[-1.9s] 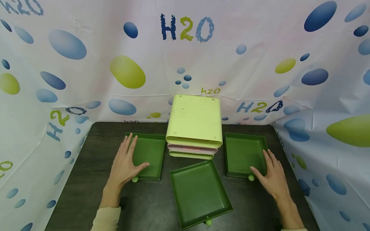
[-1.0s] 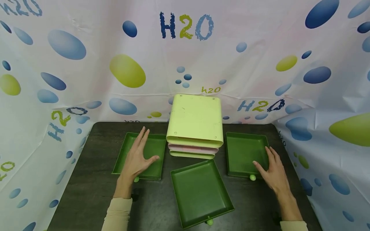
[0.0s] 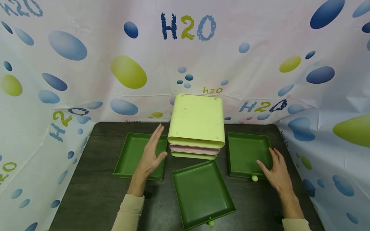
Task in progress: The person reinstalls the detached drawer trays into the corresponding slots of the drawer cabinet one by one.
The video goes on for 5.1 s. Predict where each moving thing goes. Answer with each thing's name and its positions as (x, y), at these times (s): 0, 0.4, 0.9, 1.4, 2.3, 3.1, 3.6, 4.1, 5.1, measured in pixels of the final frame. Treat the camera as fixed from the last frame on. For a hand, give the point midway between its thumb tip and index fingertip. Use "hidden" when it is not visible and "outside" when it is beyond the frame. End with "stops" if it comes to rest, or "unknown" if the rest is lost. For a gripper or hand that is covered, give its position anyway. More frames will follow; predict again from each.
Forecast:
green drawer tray with ball knob: (250, 156) (250, 156) (250, 156) (251, 156) (251, 157) (254, 156) (255, 157) (256, 158) (260, 162)
left hand: (163, 139) (166, 137) (170, 136) (170, 135) (171, 130) (173, 130) (176, 132) stops
right hand: (265, 155) (268, 155) (271, 154) (272, 158) (273, 157) (275, 158) (278, 159) (280, 163) (287, 170)

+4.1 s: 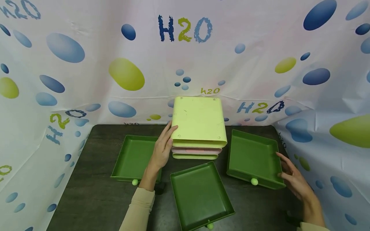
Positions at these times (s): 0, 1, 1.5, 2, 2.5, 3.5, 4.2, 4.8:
green drawer tray with ball knob: (254, 159) (258, 163) (259, 166) (259, 168) (260, 174) (256, 185) (243, 182) (231, 182)
right hand: (278, 163) (285, 170) (287, 175) (288, 177) (291, 181) (288, 189) (275, 187) (263, 185)

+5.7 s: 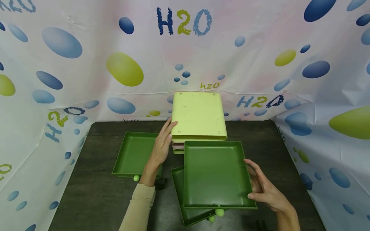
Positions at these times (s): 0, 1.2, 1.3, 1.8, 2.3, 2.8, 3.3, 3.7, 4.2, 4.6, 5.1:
green drawer tray with ball knob: (217, 174) (202, 170) (202, 169) (200, 163) (200, 161) (200, 159) (198, 154) (199, 153) (198, 150) (199, 149) (200, 147)
right hand: (247, 176) (231, 171) (231, 170) (228, 166) (228, 166) (231, 166) (226, 162) (227, 161) (224, 160) (224, 158) (227, 161)

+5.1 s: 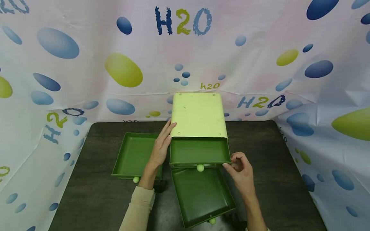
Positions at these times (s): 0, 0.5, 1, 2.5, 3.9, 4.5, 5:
green drawer tray with ball knob: (200, 149) (199, 147) (199, 145) (199, 141) stops
right hand: (228, 162) (226, 160) (227, 155) (225, 138) (229, 145) (226, 156) (225, 159)

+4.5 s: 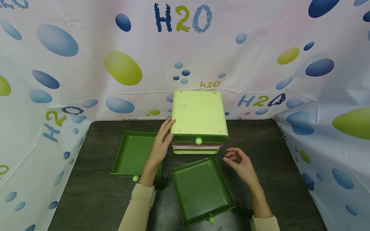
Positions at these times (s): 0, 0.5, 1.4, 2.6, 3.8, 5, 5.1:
right hand: (225, 154) (225, 158) (223, 169) (220, 176) (221, 178) (223, 178) (224, 178)

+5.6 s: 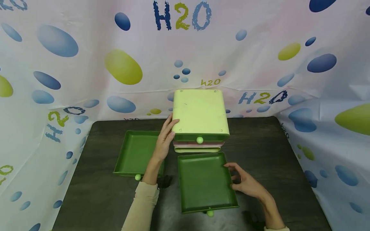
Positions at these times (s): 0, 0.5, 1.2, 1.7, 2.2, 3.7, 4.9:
green drawer tray with ball knob: (206, 182) (205, 179) (204, 176) (203, 171) (201, 170) (202, 162) (199, 157)
right hand: (227, 176) (227, 173) (226, 172) (225, 169) (224, 167) (223, 159) (220, 151)

